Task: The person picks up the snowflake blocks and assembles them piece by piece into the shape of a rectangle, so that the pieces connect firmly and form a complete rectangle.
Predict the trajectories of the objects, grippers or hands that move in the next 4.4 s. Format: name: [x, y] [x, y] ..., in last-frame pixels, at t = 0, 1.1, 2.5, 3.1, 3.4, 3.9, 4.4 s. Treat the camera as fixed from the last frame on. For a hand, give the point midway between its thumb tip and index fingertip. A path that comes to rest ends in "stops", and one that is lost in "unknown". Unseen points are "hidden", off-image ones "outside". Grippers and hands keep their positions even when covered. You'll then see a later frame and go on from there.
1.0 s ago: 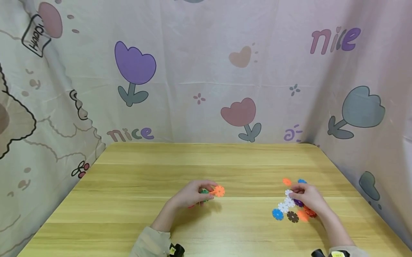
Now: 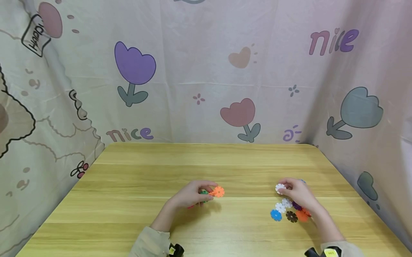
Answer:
white snowflake block: [280, 188] [235, 187] [228, 190] [227, 191] stops
right hand: [275, 189] [231, 189] [224, 192] [223, 192] [223, 192] [223, 192] [219, 195]

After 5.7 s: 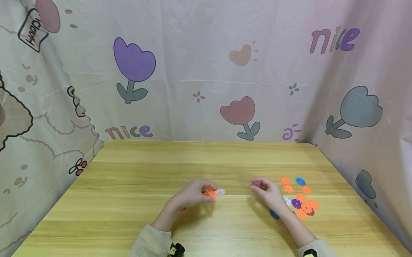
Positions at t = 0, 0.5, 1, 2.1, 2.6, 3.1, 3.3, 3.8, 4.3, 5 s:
orange snowflake block: [285, 181] [285, 181] [285, 181] [285, 179] [272, 175] [249, 179] [242, 182] [233, 187] stops
right hand: [248, 187] [281, 178] [285, 179] [282, 181] [267, 177] [244, 180] [237, 183] [228, 187] [224, 189] [224, 188]

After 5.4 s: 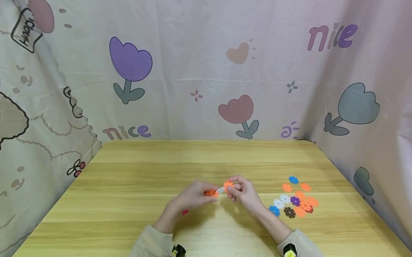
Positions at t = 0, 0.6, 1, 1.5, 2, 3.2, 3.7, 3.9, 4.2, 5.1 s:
multicolored snowflake block chain: [210, 193] [211, 192] [211, 195] [211, 201] [211, 200] [201, 199] [201, 199] [202, 199] [203, 198] [206, 200]
white snowflake block: [221, 190] [220, 189] [220, 188] [220, 188] [216, 183] hidden hidden hidden hidden [206, 181]
orange snowflake block: [229, 186] [227, 185] [226, 183] [222, 181] [217, 177] [205, 176] stops
orange snowflake block: [286, 187] [286, 187] [286, 187] [286, 187] [286, 187] [286, 187] [287, 187] [286, 186] [278, 184] [239, 176]
left hand: [215, 200] [216, 198] [217, 193] [218, 185] [215, 180] [202, 179] [202, 177] stops
right hand: [223, 187] [222, 186] [223, 183] [221, 181] [223, 179] [284, 184] [285, 189] [283, 189] [273, 186] [234, 179]

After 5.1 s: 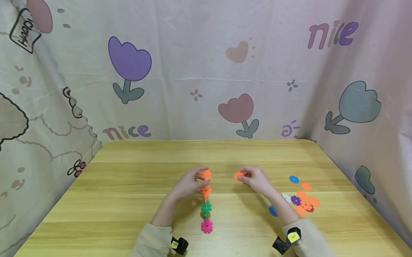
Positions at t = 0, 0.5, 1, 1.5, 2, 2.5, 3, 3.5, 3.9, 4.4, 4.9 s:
orange snowflake block: [239, 176] [223, 175] [217, 175] stops
right hand: [234, 179] [217, 177] [211, 177] [210, 177] [214, 176] [213, 176] [213, 177] [218, 175] [229, 178] [253, 177] [286, 173]

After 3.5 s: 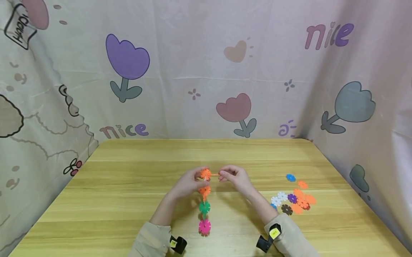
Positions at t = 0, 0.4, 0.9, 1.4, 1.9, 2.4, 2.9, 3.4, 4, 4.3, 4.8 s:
blue snowflake block: [290, 178] [290, 178] [290, 178] [290, 178] [290, 178] [291, 177] [292, 177] [281, 174] [262, 175] [249, 175] [230, 174]
right hand: [216, 174] [227, 176] [251, 175] [283, 172] [293, 176] [291, 180] [293, 180] [279, 176] [259, 177] [246, 177] [225, 176]

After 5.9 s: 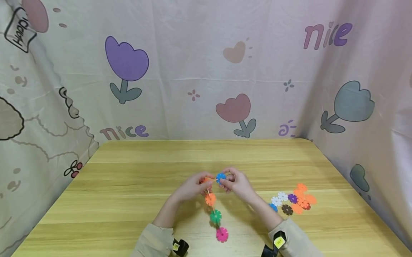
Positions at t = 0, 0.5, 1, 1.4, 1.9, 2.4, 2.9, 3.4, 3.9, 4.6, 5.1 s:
white snowflake block: [276, 201] [276, 201] [276, 201] [276, 201] [276, 201] [276, 201] [276, 201] [276, 201] [275, 201] [277, 198] [268, 192]
right hand: [217, 179] [216, 180] [214, 180] [214, 179] [217, 178] [223, 176] [247, 179] [267, 189] [271, 201] [273, 201] [263, 193]

